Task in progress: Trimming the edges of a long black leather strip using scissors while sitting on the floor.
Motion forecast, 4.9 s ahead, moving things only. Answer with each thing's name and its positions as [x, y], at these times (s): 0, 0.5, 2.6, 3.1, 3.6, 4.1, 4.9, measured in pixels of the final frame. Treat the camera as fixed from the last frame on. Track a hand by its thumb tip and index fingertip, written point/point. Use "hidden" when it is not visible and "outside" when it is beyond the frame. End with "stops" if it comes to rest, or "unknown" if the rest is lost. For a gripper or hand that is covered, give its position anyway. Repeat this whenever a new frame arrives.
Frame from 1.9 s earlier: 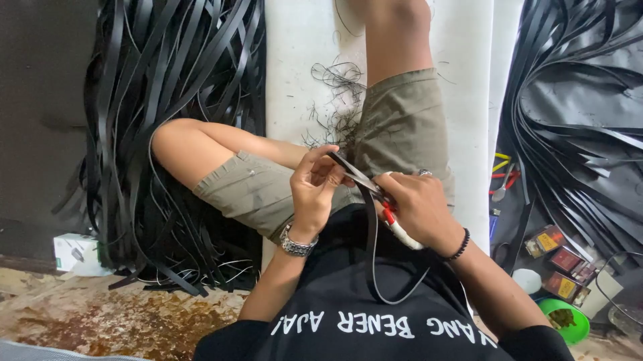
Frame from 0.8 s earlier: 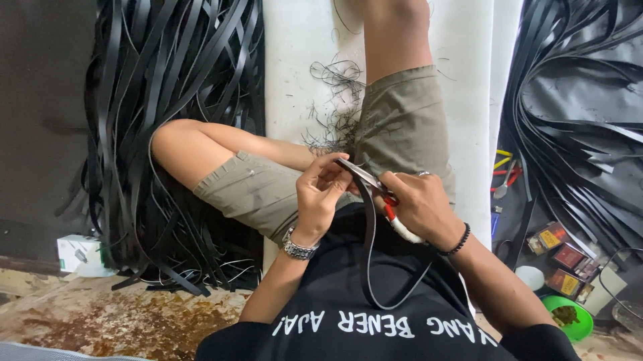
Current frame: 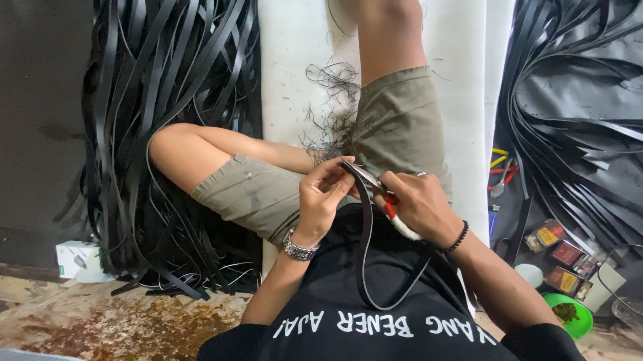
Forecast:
red and white handled scissors: [387, 200] [396, 151] [314, 156] stops
long black leather strip: [369, 295] [362, 285] [23, 293] hidden hidden hidden hidden
left hand: [351, 177]/[351, 158] [316, 161]/[314, 131] [11, 328]/[31, 314] [133, 151]/[131, 142] [261, 67]/[263, 51] [306, 87]/[307, 73] unknown
right hand: [382, 194]/[389, 193] [400, 170]/[410, 134] unknown

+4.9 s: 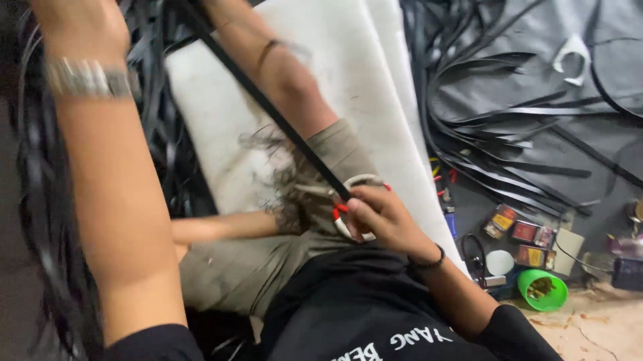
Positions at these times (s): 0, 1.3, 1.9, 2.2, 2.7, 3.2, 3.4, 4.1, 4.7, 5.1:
red and white handled scissors: [347, 201] [347, 201] [422, 195] [427, 219] [418, 240] [418, 240] [428, 229] [406, 264] stops
long black leather strip: [269, 108] [347, 132] [343, 138] [328, 137] [307, 134] [334, 133] [325, 138] [332, 139] stops
right hand: [354, 203]/[340, 202] [355, 195]/[349, 199] [420, 216]/[437, 184] [421, 236]/[430, 201] [394, 235]/[407, 211] [392, 229]/[406, 211] [401, 229]/[413, 209] [383, 264]/[393, 246] [387, 261]/[395, 243] [388, 260]/[396, 244]

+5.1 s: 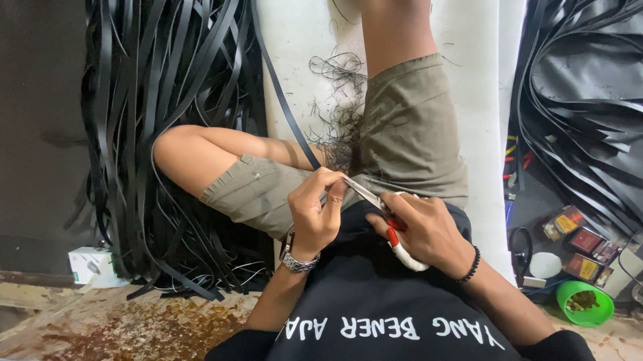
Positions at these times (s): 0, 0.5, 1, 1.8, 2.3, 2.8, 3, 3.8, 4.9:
red and white handled scissors: [390, 219] [408, 202] [404, 183] [392, 214] [395, 213] [396, 212] [404, 211] [394, 215] [393, 214]
long black leather strip: [281, 100] [276, 104] [291, 110] [292, 112] [299, 111] [310, 110] [308, 113] [289, 119] [300, 120]
left hand: [344, 175]/[353, 182] [361, 180]/[366, 180] [350, 171]/[354, 168] [350, 178]/[337, 144] [353, 183]/[335, 142] [360, 187]/[341, 142] [363, 190]/[344, 144] [343, 176]/[322, 136] [356, 186]/[335, 146]
right hand: [372, 218]/[378, 200] [381, 195]/[382, 188] [382, 174]/[379, 182] [375, 207]/[379, 191] [383, 209]/[388, 202] [386, 205]/[393, 206] [386, 208]/[391, 208] [383, 214]/[382, 201] [385, 213]/[392, 208]

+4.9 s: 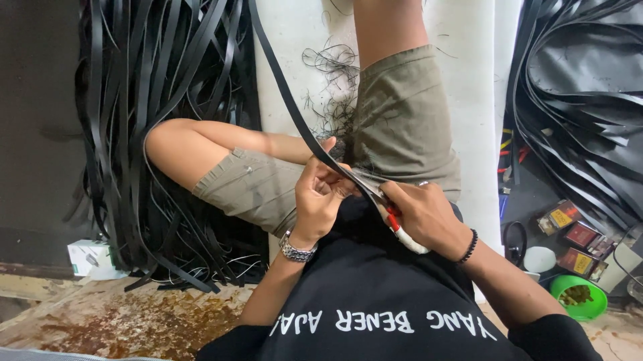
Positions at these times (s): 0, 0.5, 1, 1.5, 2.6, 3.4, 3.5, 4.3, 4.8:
red and white handled scissors: [389, 208] [390, 204] [402, 198] [417, 192] [388, 202] [398, 194] [405, 190] [412, 212] [395, 204]
long black leather strip: [295, 112] [304, 111] [307, 116] [283, 122] [303, 124] [308, 127] [311, 126] [305, 125] [313, 129]
left hand: [352, 179]/[331, 139] [360, 183]/[339, 140] [364, 186]/[341, 140] [323, 158]/[296, 116] [351, 175]/[326, 135] [356, 178]/[329, 136] [360, 180]/[334, 137] [336, 160]/[299, 121] [349, 172]/[313, 133]
right hand: [382, 206]/[389, 202] [384, 201]/[391, 199] [381, 198]/[394, 206] [393, 195]/[401, 205] [381, 199]/[395, 200] [382, 190]/[396, 192] [379, 187]/[396, 196] [398, 212]/[402, 197] [391, 201]/[398, 201]

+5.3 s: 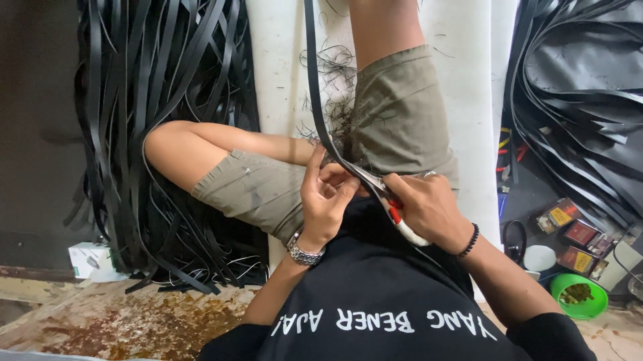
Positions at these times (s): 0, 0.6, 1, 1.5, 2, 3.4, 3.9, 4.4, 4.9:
red and white handled scissors: [391, 203] [411, 211] [400, 206] [389, 198] [402, 203] [393, 206] [391, 201] [400, 205] [404, 208]
long black leather strip: [323, 132] [323, 133] [312, 135] [324, 136] [311, 136] [318, 138] [328, 142] [340, 144] [315, 141]
left hand: [356, 181]/[322, 141] [337, 160]/[327, 130] [340, 161]/[320, 138] [354, 174]/[333, 148] [327, 150]/[303, 124] [346, 163]/[321, 137] [357, 175]/[331, 141] [358, 176]/[340, 141] [327, 158]/[304, 129]
right hand: [385, 197]/[395, 197] [386, 202]/[393, 210] [389, 207]/[389, 191] [383, 199]/[394, 194] [375, 201]/[393, 202] [383, 202]/[391, 194] [385, 197]/[397, 195] [377, 199]/[389, 203] [383, 211]/[397, 197]

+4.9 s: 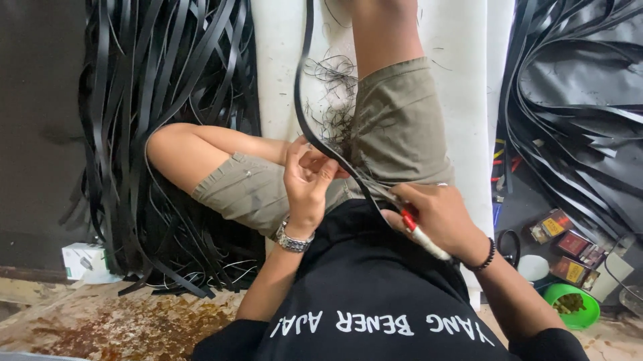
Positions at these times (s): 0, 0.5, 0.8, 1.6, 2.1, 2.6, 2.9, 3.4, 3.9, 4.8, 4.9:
red and white handled scissors: [406, 214] [392, 205] [390, 204] [414, 204] [388, 205] [388, 202] [400, 200] [401, 209] [389, 202] [396, 212] [410, 205]
long black leather strip: [320, 145] [329, 148] [333, 150] [328, 150] [330, 152] [335, 154] [341, 156] [332, 155] [336, 160] [347, 166] [346, 168]
left hand: [332, 162]/[310, 134] [350, 174]/[329, 145] [353, 179]/[332, 149] [327, 157]/[309, 129] [349, 173]/[328, 144] [358, 180]/[338, 152] [359, 181]/[340, 148] [327, 159]/[301, 129] [347, 176]/[322, 144] [341, 163]/[328, 133] [336, 161]/[320, 130]
right hand: [386, 215]/[400, 202] [386, 201]/[395, 199] [385, 201]/[396, 199] [393, 205]/[407, 205] [382, 202]/[393, 199] [385, 197]/[394, 198] [377, 195]/[394, 207] [389, 206]/[394, 195] [384, 205]/[393, 199] [376, 207]/[389, 213] [379, 203]/[395, 207]

